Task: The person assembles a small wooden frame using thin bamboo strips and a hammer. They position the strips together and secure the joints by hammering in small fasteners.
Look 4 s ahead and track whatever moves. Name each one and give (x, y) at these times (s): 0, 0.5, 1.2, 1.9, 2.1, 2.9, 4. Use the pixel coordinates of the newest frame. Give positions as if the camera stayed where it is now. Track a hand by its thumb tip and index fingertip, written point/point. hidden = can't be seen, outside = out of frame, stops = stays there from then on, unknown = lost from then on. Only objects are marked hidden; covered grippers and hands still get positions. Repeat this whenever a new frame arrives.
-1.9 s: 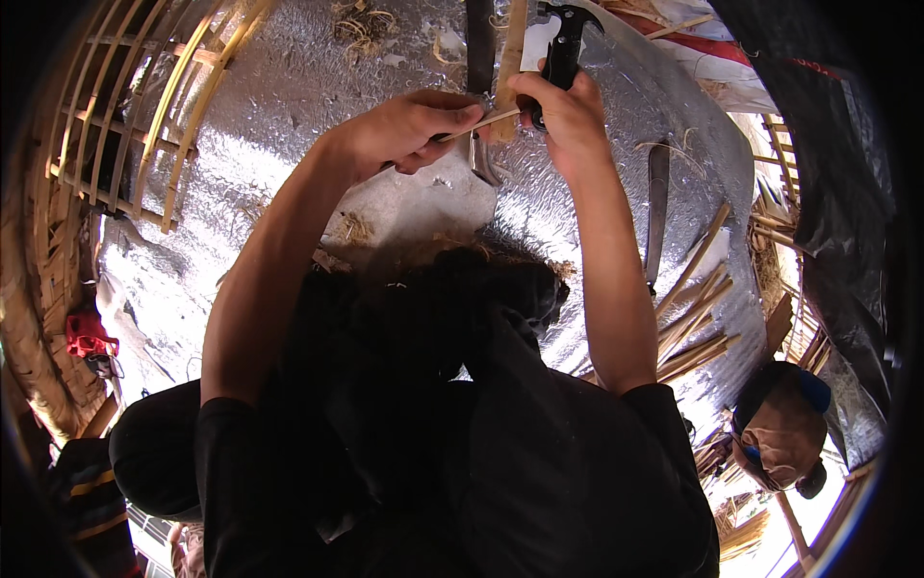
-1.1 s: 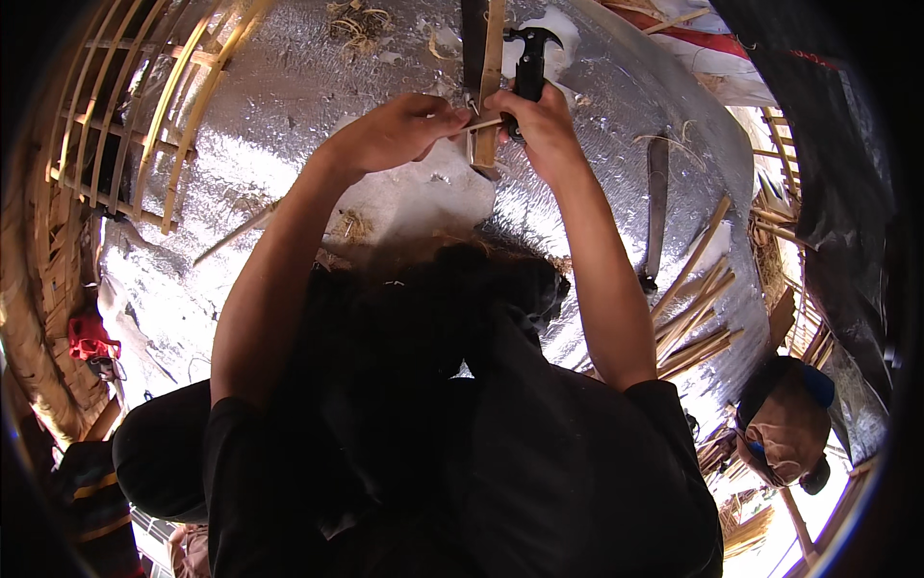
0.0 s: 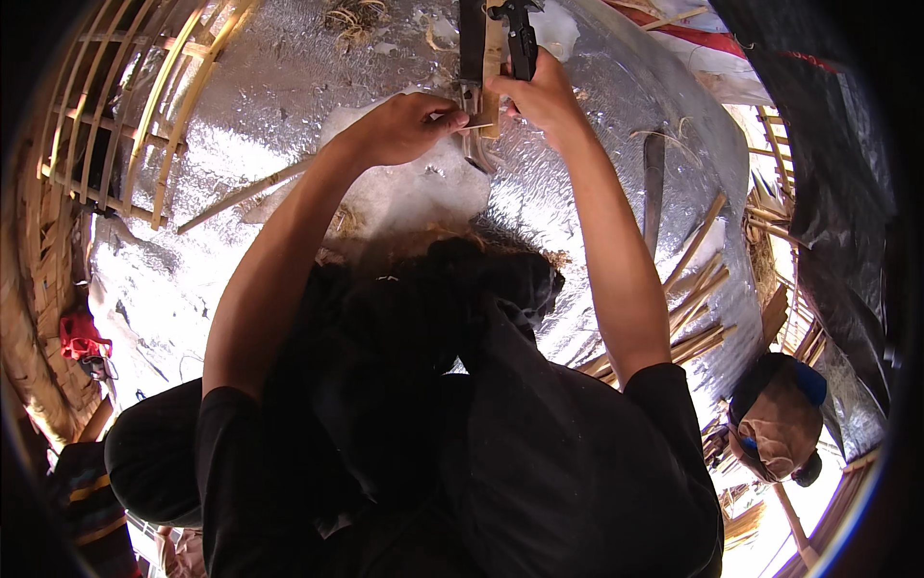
thin brownish bamboo strip: (308, 165) (319, 176) (330, 154) (325, 133) stops
thin pale bamboo strip: (494, 26) (474, 21) (472, 26) (474, 16) (472, 10) (460, 5) (476, 6)

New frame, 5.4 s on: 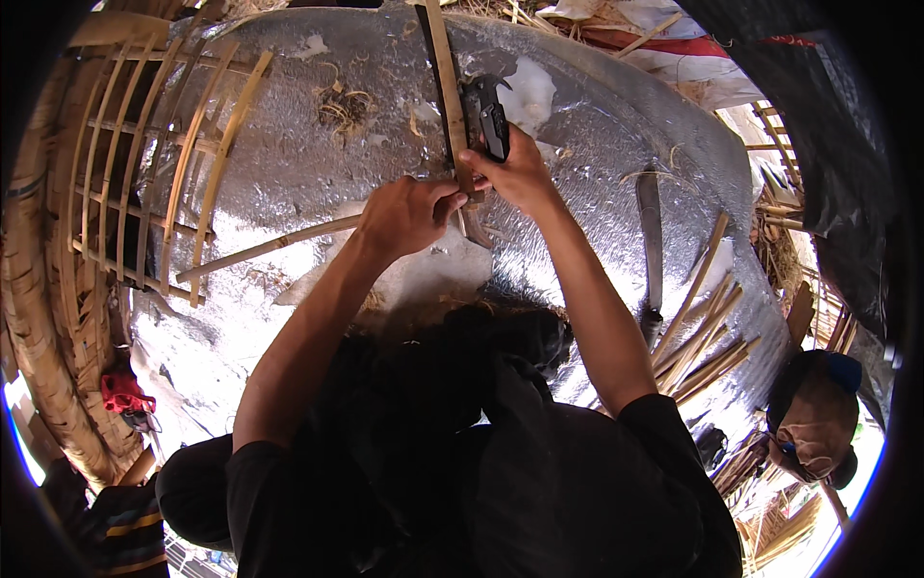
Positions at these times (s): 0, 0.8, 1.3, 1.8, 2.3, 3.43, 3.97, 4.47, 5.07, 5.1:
small black claw hammer: (492, 124) (523, 234) (554, 232) (530, 223) (521, 232) (528, 218) (510, 172) (511, 180) (519, 193) (518, 193)
thin brownish bamboo strip: (328, 228) (322, 231) (322, 236) (325, 232) (329, 231) (317, 237) (325, 245) (311, 250) stops
thin pale bamboo strip: (445, 77) (450, 87) (447, 87) (445, 85) (449, 82) (435, 84) (410, 83) (405, 76) (411, 84) (412, 84)
left hand: (457, 198)/(453, 196) (456, 199)/(458, 196) (457, 198)/(455, 199) (459, 196)/(458, 195) (463, 193)/(460, 192) (444, 207)/(445, 204) (433, 198)/(426, 201) (434, 192)/(429, 190) stops
right hand: (462, 154)/(479, 146) (509, 253)/(524, 238) (520, 255)/(537, 234) (516, 250)/(533, 233) (509, 248)/(529, 239) (502, 246)/(524, 228) (487, 196)/(499, 192) (484, 198)/(494, 200) (496, 219)/(513, 209) (495, 221)/(513, 208)

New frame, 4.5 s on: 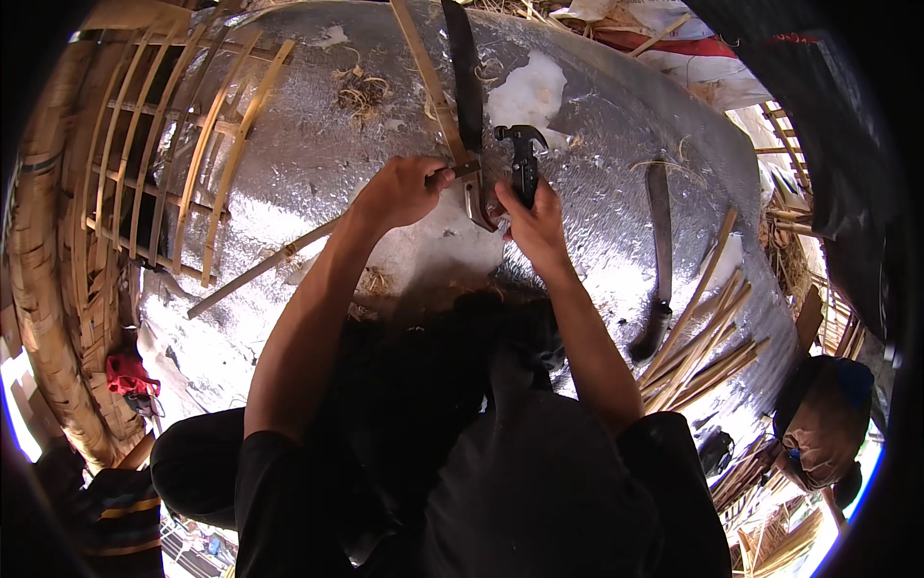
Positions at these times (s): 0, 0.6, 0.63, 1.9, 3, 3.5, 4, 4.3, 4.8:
small black claw hammer: (524, 168) (531, 175) (531, 175) (522, 193) (538, 194) (538, 156) (503, 180) (548, 157) (550, 164)
thin brownish bamboo strip: (326, 228) (332, 231) (332, 231) (332, 225) (337, 217) (336, 214) (342, 221) (328, 196) (327, 179)
thin pale bamboo strip: (424, 65) (430, 72) (430, 72) (432, 71) (435, 74) (434, 72) (425, 73) (450, 73) (454, 67)
left hand: (449, 176)/(444, 175) (453, 176)/(449, 179) (454, 175)/(449, 178) (452, 172)/(447, 175) (455, 166)/(450, 163) (452, 165)/(450, 164) (456, 164)/(452, 159) (451, 159)/(448, 140) (458, 141)/(453, 126)
right hand: (498, 184)/(507, 187) (509, 199)/(526, 190) (508, 200)/(526, 189) (512, 210)/(527, 179) (525, 207)/(537, 209) (509, 179)/(525, 166) (501, 193)/(518, 179) (532, 176)/(548, 176) (538, 182)/(552, 182)

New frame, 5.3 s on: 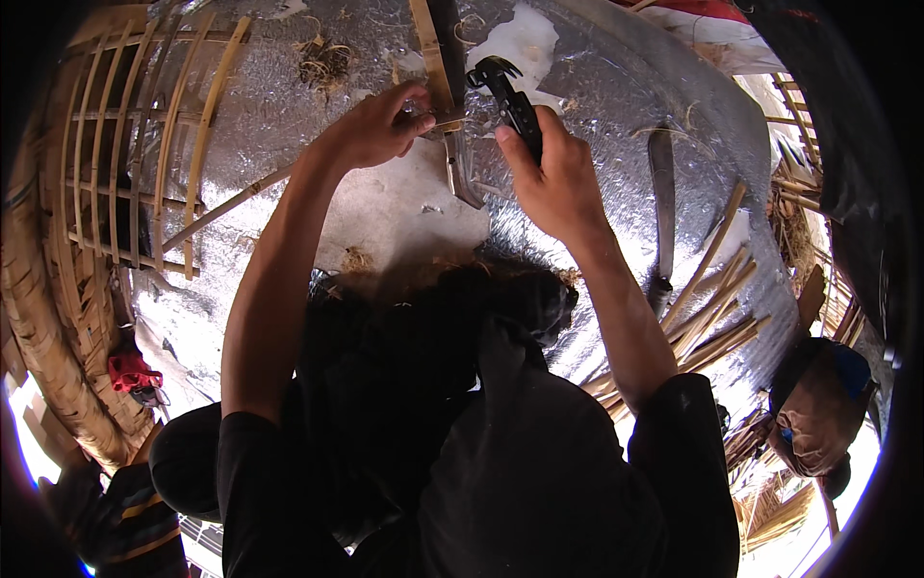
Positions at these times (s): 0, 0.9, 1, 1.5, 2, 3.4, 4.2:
small black claw hammer: (518, 113) (496, 101) (519, 109) (514, 90) (500, 101) (542, 100) (493, 132)
thin brownish bamboo strip: (293, 169) (301, 163) (302, 163) (302, 165) (308, 168) (315, 167) (316, 173)
thin pale bamboo strip: (427, 32) (420, 26) (422, 20) outside (416, 5) stops
left hand: (434, 121)/(426, 107) (431, 114)/(421, 120) (432, 115)/(423, 121) (436, 107)/(430, 110) (441, 108)/(435, 114) (444, 107)/(444, 113) (446, 111)/(439, 118)
right hand: (502, 133)/(522, 132) (484, 133)/(511, 124) (481, 141)/(508, 131) (485, 132)/(513, 120) (493, 126)/(518, 122) (520, 121)/(541, 119) (490, 142)/(514, 133)

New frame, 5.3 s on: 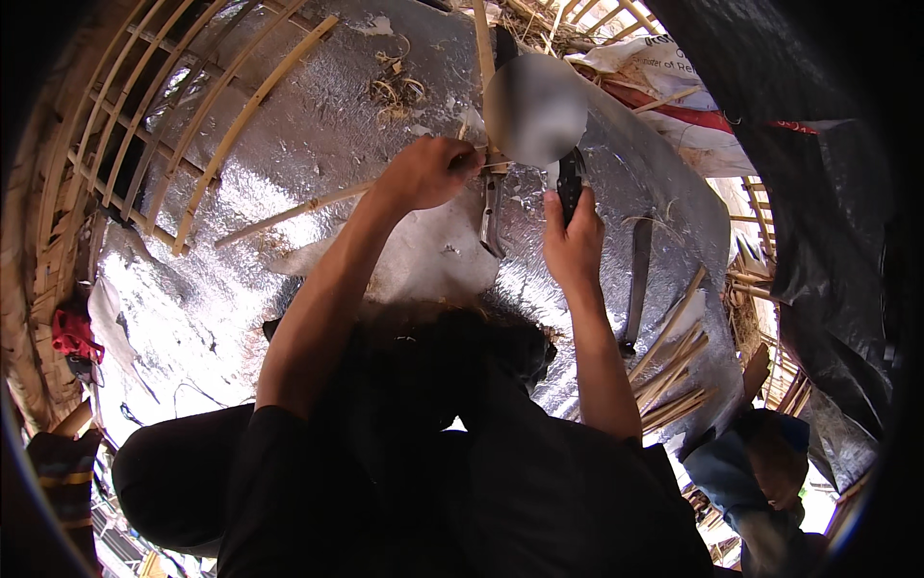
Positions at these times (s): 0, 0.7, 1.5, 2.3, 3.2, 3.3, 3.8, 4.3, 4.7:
small black claw hammer: (570, 173) (566, 226) (556, 211) (562, 197) (559, 203) (557, 204) (524, 199) stops
thin brownish bamboo strip: (355, 189) (354, 224) (355, 220) (353, 232) (349, 198) (348, 197) stops
thin pale bamboo strip: (485, 52) (492, 92) (480, 79) (470, 80) (496, 71) (493, 72) (484, 72) stops
left hand: (476, 162)/(467, 166) (476, 211)/(468, 207) (485, 182)/(469, 188) (483, 177)/(476, 178) (476, 172)/(472, 167) stops
right hand: (544, 197)/(562, 198) (557, 238)/(564, 243) (541, 222)/(551, 225) (543, 201)/(555, 204) (542, 204)/(548, 211) (541, 204)/(548, 210) (517, 208)/(537, 199) stops

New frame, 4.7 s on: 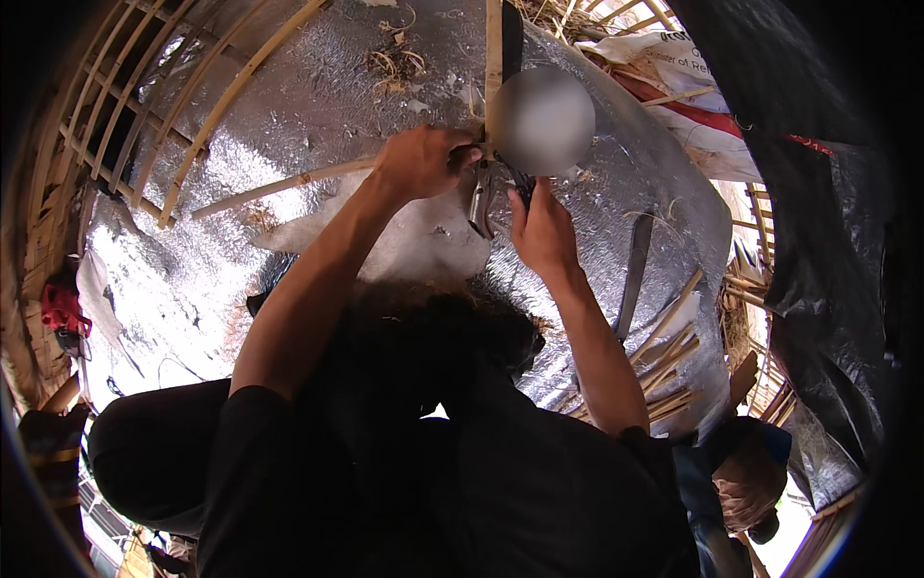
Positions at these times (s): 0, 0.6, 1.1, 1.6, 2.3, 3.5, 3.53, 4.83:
small black claw hammer: (524, 186) (548, 194) (564, 193) (569, 205) (567, 201) (543, 196) (542, 197) (592, 216)
thin brownish bamboo strip: (338, 169) (343, 170) (340, 178) (347, 195) (347, 207) (335, 188) (335, 188) (393, 212)
thin pale bamboo strip: (494, 46) (500, 43) (509, 36) (510, 31) (477, 49) (491, 57) (490, 58) (597, 125)
left hand: (477, 158)/(473, 152) (476, 157)/(471, 150) (481, 160)/(471, 152) (488, 161)/(473, 155) (486, 176)/(472, 172) (485, 169)/(473, 165) (485, 168)/(473, 164) (519, 243)/(506, 233)
right hand: (516, 201)/(536, 190) (521, 199)/(539, 187) (537, 197)/(548, 186) (544, 211)/(546, 213) (547, 210)/(549, 220) (530, 196)/(542, 199) (530, 196)/(541, 199) (576, 220)/(547, 217)

